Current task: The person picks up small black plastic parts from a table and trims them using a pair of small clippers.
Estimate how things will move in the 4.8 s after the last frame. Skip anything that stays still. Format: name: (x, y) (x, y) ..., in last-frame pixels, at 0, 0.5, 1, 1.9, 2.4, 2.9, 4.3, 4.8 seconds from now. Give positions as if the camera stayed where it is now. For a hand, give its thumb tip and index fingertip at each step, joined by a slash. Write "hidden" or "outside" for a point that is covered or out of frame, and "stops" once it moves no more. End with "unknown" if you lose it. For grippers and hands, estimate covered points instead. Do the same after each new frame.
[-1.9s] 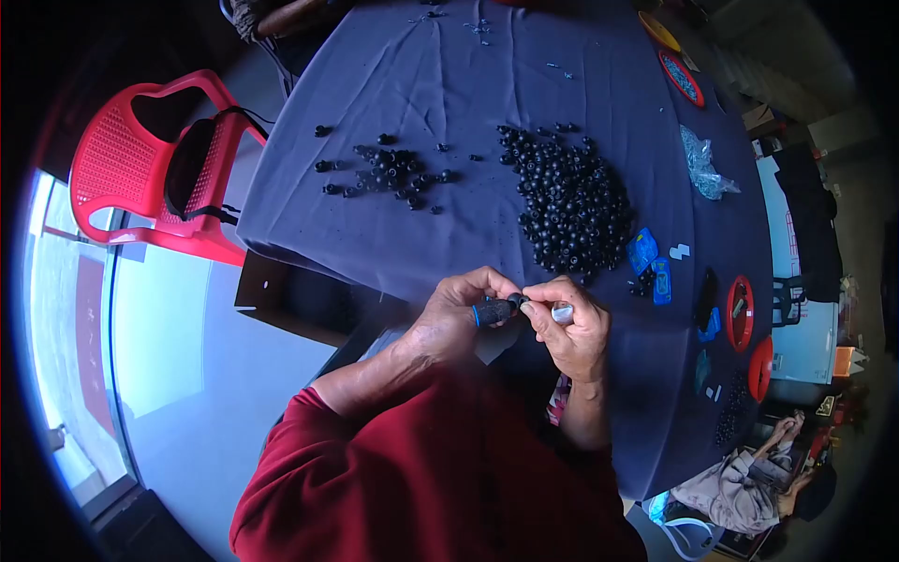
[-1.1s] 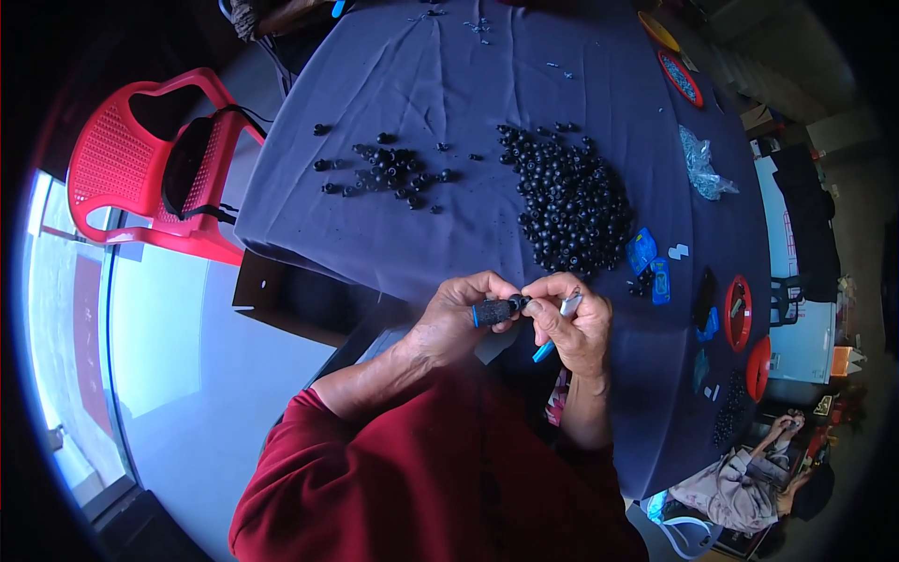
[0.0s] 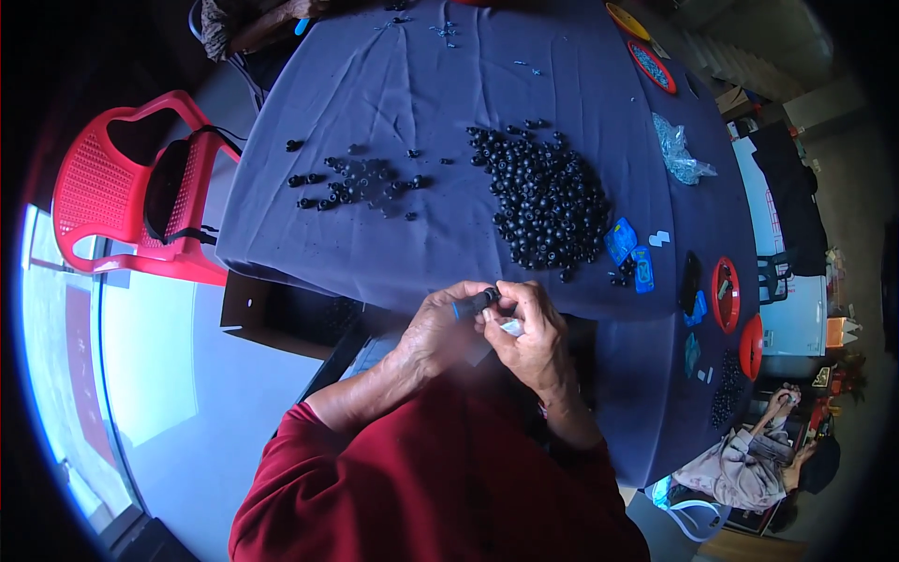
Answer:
blue-handled metal trimming tool: (514, 329) (504, 334) (491, 332) (481, 316) (541, 321) (613, 281) (505, 360) (537, 359)
small black plastic part: (492, 294) (496, 308) (483, 307) (482, 269) hidden hidden hidden hidden
left hand: (477, 300)/(491, 291) (476, 305)/(491, 303) (469, 301)/(483, 304) (461, 277)/(485, 264) (466, 260)/(477, 256) (450, 254)/(458, 252) (463, 171)/(468, 156) (505, 193)/(501, 184)
right hand: (491, 316)/(504, 286) (492, 319)/(504, 298) (489, 312)/(497, 298) (466, 297)/(479, 277) (524, 302)/(533, 300) (606, 266)/(619, 265) (505, 343)/(492, 343) (556, 325)/(539, 326)

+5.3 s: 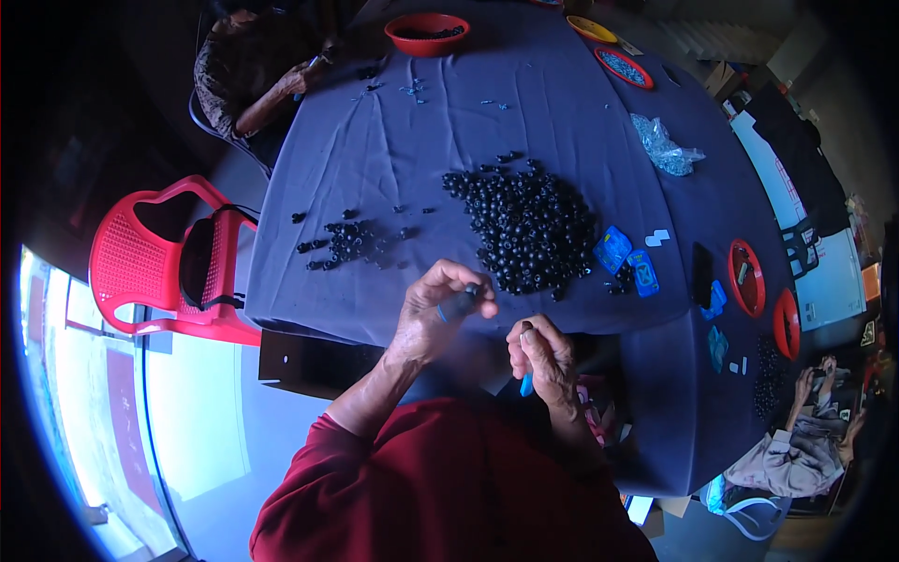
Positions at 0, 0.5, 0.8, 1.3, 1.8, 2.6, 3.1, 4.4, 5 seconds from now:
blue-handled metal trimming tool: (528, 360) (520, 348) (507, 330) (475, 308) (473, 308) (468, 309) (483, 302) (489, 320) (467, 321)
small black plastic part: (472, 289) (463, 290) (462, 304) (450, 304) (452, 307) (447, 303) (449, 306) (452, 315) (449, 320)
left hand: (472, 296)/(476, 280) (455, 296)/(466, 281) (456, 312)/(464, 294) (446, 316)/(457, 296) (448, 316)/(458, 298) (439, 309)/(450, 294) (445, 312)/(454, 299) (449, 321)/(455, 302) (443, 326)/(450, 309)
right hand: (526, 330)/(512, 339) (511, 328)/(511, 350) (500, 319)/(503, 337) (472, 307)/(476, 319) (470, 308)/(480, 320) (469, 309)/(472, 320) (459, 305)/(476, 313) (483, 314)/(476, 328) (465, 319)/(473, 327)

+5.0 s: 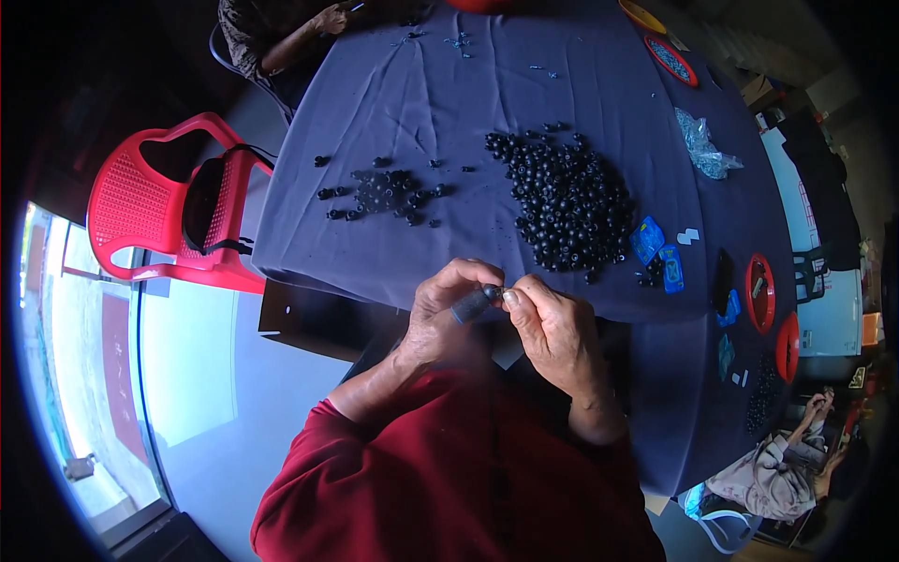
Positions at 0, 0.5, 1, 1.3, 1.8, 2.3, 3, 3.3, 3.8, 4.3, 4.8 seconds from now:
blue-handled metal trimming tool: (511, 296) (507, 297) (507, 292) (506, 291) (529, 289) (569, 316) (617, 267) (596, 272) (575, 315) (579, 351) (568, 369)
small black plastic part: (492, 292) (490, 289) (487, 288) (487, 287) (494, 285) (543, 291) (590, 241) (571, 249) hidden hidden hidden
left hand: (485, 298)/(494, 280) (490, 298)/(495, 280) (483, 295)/(489, 276) (485, 295)/(490, 277) (487, 290)/(500, 274) (526, 298)/(548, 280) (583, 249)/(583, 235) (571, 246)/(577, 248) (404, 189)/(412, 172) (488, 161)/(496, 152) (490, 151)/(489, 142)
right hand: (511, 294)/(516, 303) (509, 298)/(513, 307) (510, 290)/(514, 301) (506, 291)/(514, 300) (531, 285)/(530, 294) (546, 309)/(554, 286) (591, 252)/(604, 239) (570, 263)/(579, 243) (555, 304)/(571, 287) (564, 341)/(576, 328) (573, 359)/(565, 351)

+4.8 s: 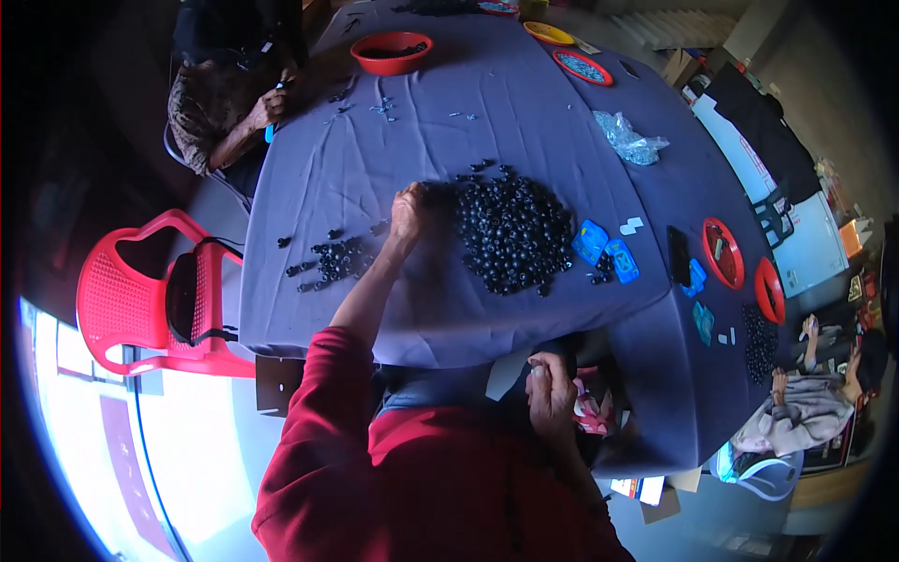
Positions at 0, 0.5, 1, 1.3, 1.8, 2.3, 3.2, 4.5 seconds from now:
blue-handled metal trimming tool: (539, 377) (539, 407) (520, 411) (535, 415) (535, 412) (541, 414) (539, 411) (536, 425)
small black plastic part: hidden (487, 318) (512, 384) (516, 407) (521, 404) (526, 409) (526, 403) (522, 423)
left hand: (429, 203)/(427, 194) (468, 315)/(492, 307) (501, 390)/(519, 373) (507, 414)/(523, 398) (513, 414)/(526, 395) (517, 421)/(532, 400) (515, 409)/(529, 395) (513, 434)/(528, 414)
right hand: (541, 366)/(533, 361) (540, 371)/(527, 379) (528, 412)/(519, 415) (537, 422)/(535, 419) (535, 419)/(535, 418) (540, 420)/(542, 421) (535, 420)/(539, 419) (534, 432)/(540, 436)

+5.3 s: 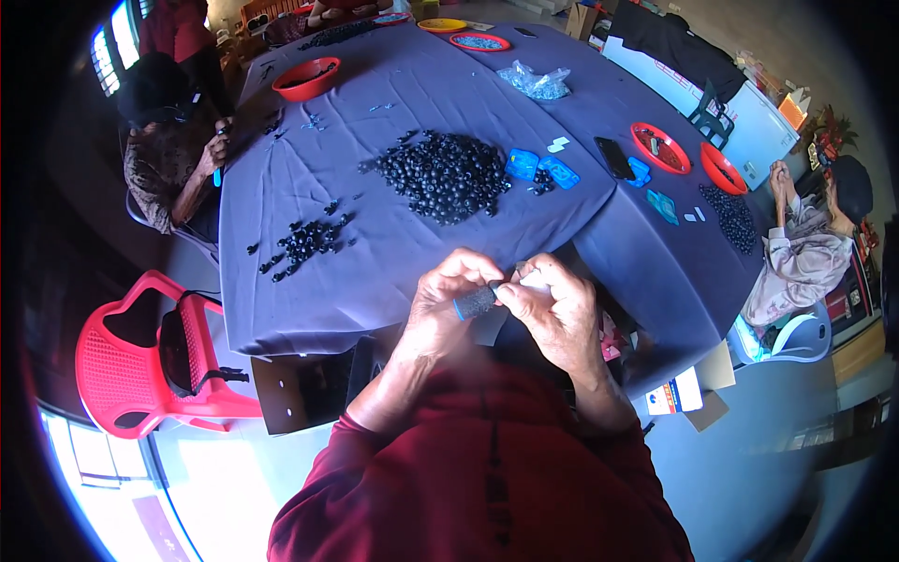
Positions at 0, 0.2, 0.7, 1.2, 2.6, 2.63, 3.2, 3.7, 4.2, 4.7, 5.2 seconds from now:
blue-handled metal trimming tool: (531, 287) (537, 300) (540, 301) (509, 279) (511, 281) (511, 281) (506, 280) (524, 281) (532, 312) (520, 321) (518, 315)
left hand: (482, 293)/(488, 269) (487, 299)/(495, 277) (460, 280)/(488, 261) (467, 289)/(490, 266) (473, 289)/(492, 268) (473, 289)/(492, 269) (485, 286)/(491, 266) (476, 292)/(494, 272) (485, 281)/(501, 276) (476, 295)/(487, 293) (341, 202)/(327, 198)
right hand: (509, 285)/(519, 280) (509, 290)/(515, 286) (526, 280)/(519, 288) (513, 283)/(512, 288) (512, 287)/(511, 293) (512, 287)/(511, 293) (504, 288)/(510, 296) (503, 283)/(510, 287) (504, 287)/(515, 298) (492, 297)/(497, 310) (494, 281)/(494, 296)

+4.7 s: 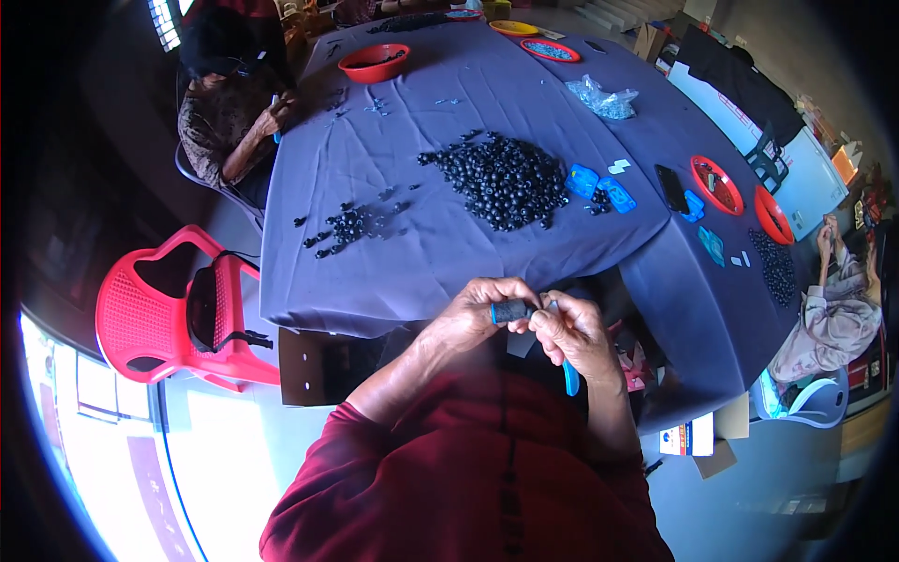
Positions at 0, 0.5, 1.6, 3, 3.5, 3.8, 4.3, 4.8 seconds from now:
blue-handled metal trimming tool: (560, 340) (557, 333) (559, 311) (545, 296) (578, 297) (578, 321) (555, 299) (554, 297)
small black plastic part: hidden hidden (511, 218) (538, 286) (536, 291) (539, 295) (536, 288) (538, 287)
left hand: (523, 308)/(533, 307) (397, 191)/(383, 184) (498, 221)/(518, 211) (530, 294)/(540, 275) (525, 298)/(544, 288) (533, 301)/(546, 289) (534, 301)/(539, 281) (535, 299)/(540, 281)
right hand: (538, 311)/(540, 325) (539, 295)/(536, 310) (553, 273)/(543, 291) (544, 297)/(542, 303) (563, 290)/(562, 300) (554, 295)/(561, 304) (554, 304)/(551, 307) (551, 303)/(551, 304)

